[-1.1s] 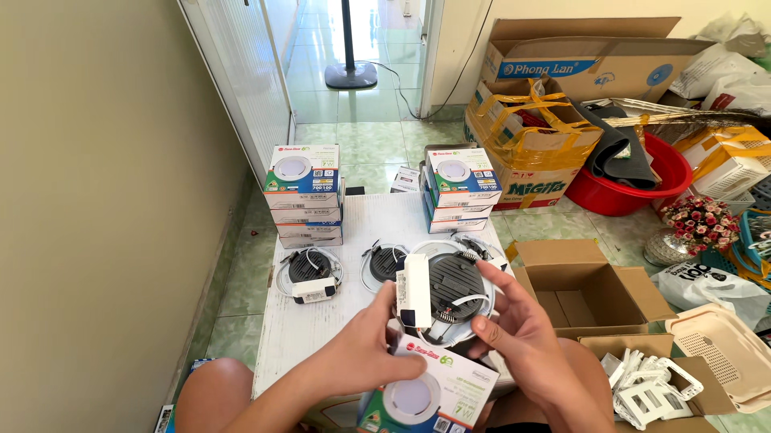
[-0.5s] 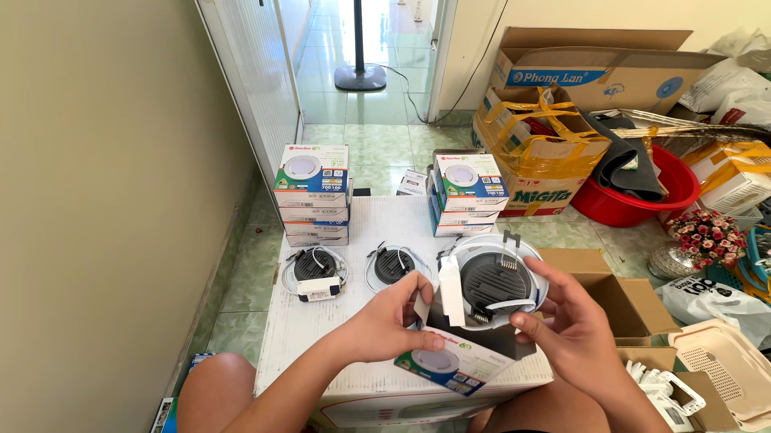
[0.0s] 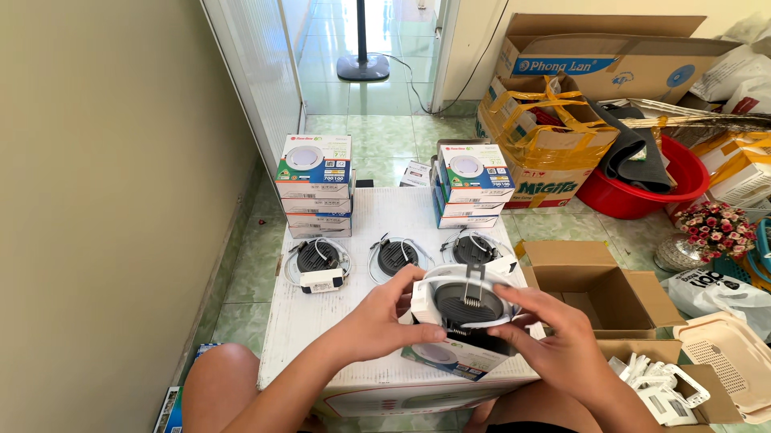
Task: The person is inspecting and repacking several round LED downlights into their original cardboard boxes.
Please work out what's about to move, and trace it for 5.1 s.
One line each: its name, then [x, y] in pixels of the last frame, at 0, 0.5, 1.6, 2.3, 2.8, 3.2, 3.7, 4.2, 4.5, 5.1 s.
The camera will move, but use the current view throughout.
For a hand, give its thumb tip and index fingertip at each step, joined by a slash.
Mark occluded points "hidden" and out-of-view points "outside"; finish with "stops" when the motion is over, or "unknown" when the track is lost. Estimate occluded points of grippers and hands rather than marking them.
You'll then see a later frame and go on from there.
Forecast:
round LED downlight with white driver: [467, 303] [457, 320] [443, 334] [447, 335] [437, 299] hidden hidden hidden hidden hidden
open white and blue downlight box: [458, 351] [450, 352] [446, 354] [448, 352] [435, 339] [420, 317] [419, 305] stops
small white wire connector: hidden hidden hidden [369, 330] [376, 322] [382, 314] [453, 320] [460, 319] stops
left hand: [442, 338]/[434, 295] [423, 342]/[422, 309] [420, 350]/[419, 322] [363, 335]/[374, 314] [367, 320]/[371, 313] [388, 326]/[383, 308] [455, 338]/[453, 308] [455, 337]/[456, 303] [458, 337]/[456, 303] [457, 333]/[456, 311]
right hand: [493, 332]/[495, 293] [491, 350]/[485, 318] [474, 362]/[476, 345] [487, 361]/[495, 334] [454, 351]/[453, 318] [441, 316]/[448, 291] [462, 335]/[456, 308] [470, 336]/[463, 301] [468, 332]/[463, 304] [466, 333]/[460, 308]

